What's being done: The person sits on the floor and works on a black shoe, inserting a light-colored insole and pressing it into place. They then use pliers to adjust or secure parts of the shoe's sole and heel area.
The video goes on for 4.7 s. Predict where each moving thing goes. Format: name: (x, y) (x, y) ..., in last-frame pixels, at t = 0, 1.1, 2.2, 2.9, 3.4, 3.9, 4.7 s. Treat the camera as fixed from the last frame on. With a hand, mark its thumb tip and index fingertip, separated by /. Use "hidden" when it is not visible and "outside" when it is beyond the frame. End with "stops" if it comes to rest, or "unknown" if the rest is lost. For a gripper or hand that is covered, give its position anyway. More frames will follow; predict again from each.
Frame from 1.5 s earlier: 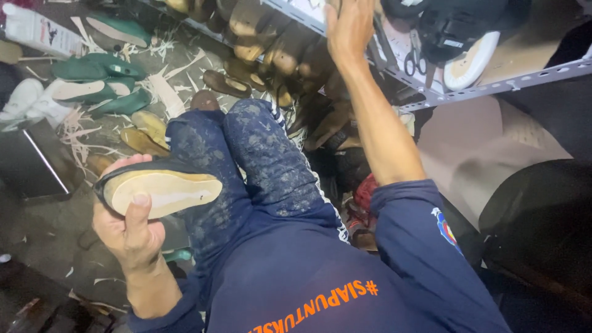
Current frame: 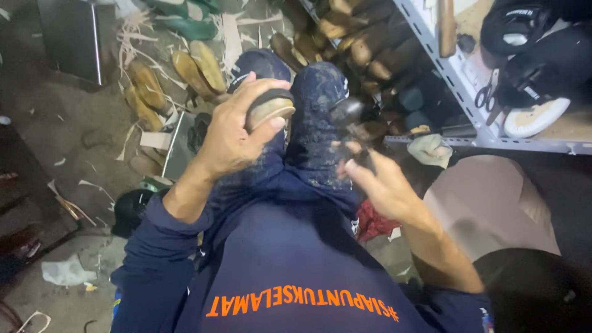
black shoe on a wooden last: (268, 104) (291, 135) (290, 136) (289, 131) (292, 137) (291, 128) (232, 97)
metal pincer pliers: (354, 139) (370, 217) (373, 219) (374, 219) (374, 225) (367, 216) (315, 137)
left hand: (285, 118)/(285, 85) (304, 165)/(334, 149) (310, 167)/(331, 150) (311, 156)/(328, 142) (320, 165)/(336, 162) (306, 151)/(329, 138) (249, 122)/(254, 82)
right hand: (345, 168)/(341, 150) (363, 223)/(373, 247) (366, 228)/(372, 251) (367, 230)/(350, 227) (370, 230)/(365, 247) (367, 224)/(374, 252) (288, 160)/(288, 168)

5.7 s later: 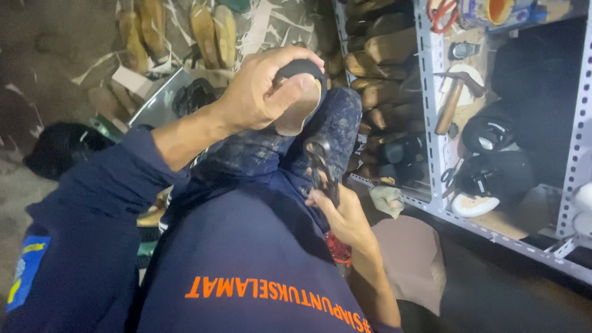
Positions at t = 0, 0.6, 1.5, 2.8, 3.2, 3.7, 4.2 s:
black shoe on a wooden last: (298, 97) (302, 143) (298, 144) (310, 135) (308, 136) (301, 136) (297, 135)
metal pincer pliers: (323, 173) (325, 153) (298, 200) stops
left hand: (309, 77)/(320, 65) (314, 136)/(326, 118) (312, 121)/(319, 116) (324, 117)/(329, 113) (318, 129)/(330, 112) (315, 128)/(329, 108) (314, 123)/(327, 105)
right hand: (316, 192)/(309, 178) (332, 164)/(351, 135) (404, 152)/(395, 161) (468, 60)/(473, 58) (359, 116)/(362, 116) (321, 118)/(323, 120) (321, 112)/(321, 116)

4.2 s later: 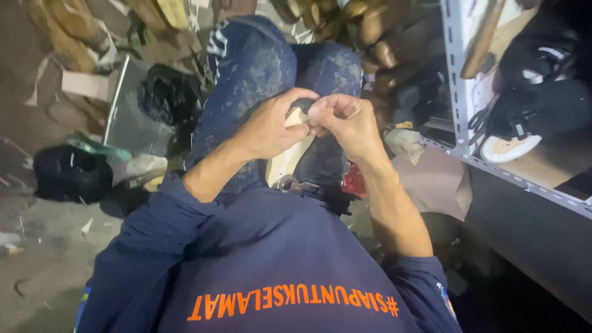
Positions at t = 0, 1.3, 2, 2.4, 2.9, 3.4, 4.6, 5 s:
black shoe on a wooden last: (289, 146) (292, 151) (288, 158) (294, 156) (295, 155) (298, 158) (296, 153) (295, 152)
wooden-handled hammer: (483, 37) (483, 37) (483, 37) (480, 31) (521, 36) (356, 138) (367, 143) (363, 143)
left hand: (305, 129)/(317, 95) (303, 127)/(313, 102) (306, 117)/(311, 111) (306, 117)/(308, 116) (308, 117)/(311, 116) (315, 119)/(311, 113) (308, 130)/(309, 104) (308, 128)/(311, 103)
right hand: (311, 110)/(313, 112) (314, 117)/(314, 116) (312, 113)/(323, 111) (472, 29)/(507, 14) (518, 42)/(532, 30) (340, 154)/(346, 156) (349, 151)/(343, 163) (346, 152)/(344, 158)

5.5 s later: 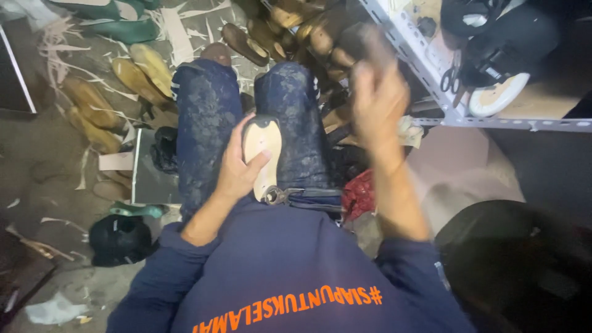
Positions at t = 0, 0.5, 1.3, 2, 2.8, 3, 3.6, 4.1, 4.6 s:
black shoe on a wooden last: (263, 157) (294, 156) (268, 157) (280, 180) (267, 172) (263, 170) (266, 167) (301, 188) (289, 188)
metal pincer pliers: (301, 198) (301, 198) (301, 198) (301, 198) (308, 197) (309, 194) (334, 206) (350, 232) (353, 226)
wooden-handled hammer: (372, 56) (406, 72) stops
left hand: (267, 151)/(251, 116) (297, 176)/(304, 130) (249, 186)/(210, 143) (297, 195)/(285, 152) (283, 187)/(277, 148) (272, 182)/(274, 144) (262, 169)/(265, 137) (305, 217)/(322, 182) (312, 217)/(325, 186)
right hand: (366, 66)/(374, 34) (378, 82)/(379, 64) (326, 157)/(321, 137) (303, 187)/(298, 182) (316, 205)/(322, 193) (326, 202)/(322, 193) (325, 227)/(320, 196) (362, 250)/(349, 229) (360, 242)/(363, 247)

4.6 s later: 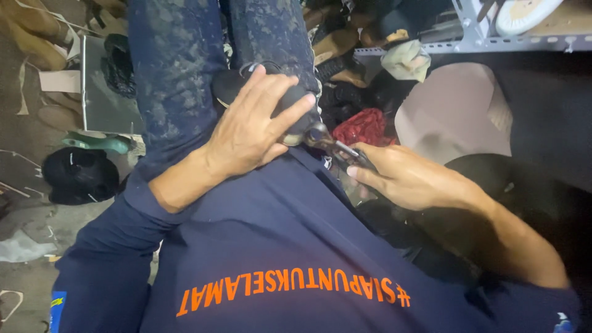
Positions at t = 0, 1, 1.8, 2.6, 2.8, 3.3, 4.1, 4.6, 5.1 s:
black shoe on a wooden last: (266, 102) (266, 60) outside (239, 21) (228, 22) (207, 21) (225, 14) (231, 16) (237, 19)
metal pincer pliers: (342, 154) (321, 117) (299, 108) (312, 98) (314, 102) (335, 47) (320, 6) (362, 13) (233, 15)
left hand: (294, 142)/(313, 99) (268, 87)/(275, 24) (218, 22)/outside (251, 66)/outside (236, 58)/(221, 17) (185, 57)/(177, 38) (218, 26)/(193, 53) (217, 27)/(207, 49) (214, 33)/(197, 28)
right hand: (350, 171)/(352, 178) (320, 131)/(318, 142) (299, 126)/(287, 128) (310, 115)/(299, 109) (310, 115)/(300, 104) (329, 69)/(322, 54) (302, 20)/outside (339, 19)/outside (254, 14)/outside

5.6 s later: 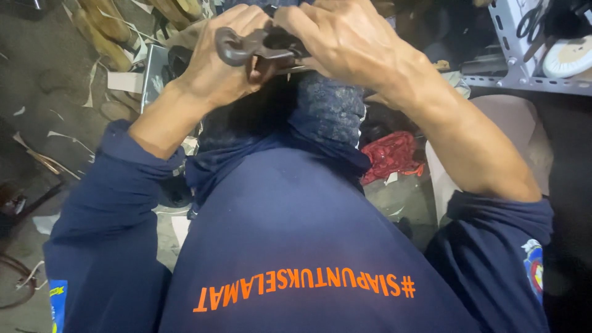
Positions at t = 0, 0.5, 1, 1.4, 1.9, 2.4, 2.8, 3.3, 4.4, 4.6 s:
black shoe on a wooden last: (276, 42) (288, 41) (297, 42) (305, 61) (295, 62) (295, 52) (310, 54) (309, 49) (318, 49) (314, 45)
metal pincer pliers: (264, 48) (298, 56) (388, 77) (345, 133) (378, 123) (374, 126) (375, 130) (384, 127) (342, 145) (342, 145)
left hand: (268, 48)/(259, 46) (289, 45)/(288, 39) (309, 51)/(297, 61) (321, 86)/(321, 86) (312, 84)/(313, 86) (324, 94)/(322, 68) (311, 60)/(323, 60) (316, 60)/(307, 80) (308, 43)/(307, 45) (298, 44)/(304, 36)
right hand: (284, 43)/(296, 24) (342, 41)/(316, 22) (377, 104)/(365, 102) (344, 151)/(332, 158) (369, 133)/(367, 147) (371, 136)/(358, 146) (370, 140)/(359, 145) (376, 139)/(363, 141) (325, 55)/(337, 43) (339, 41)/(348, 46)

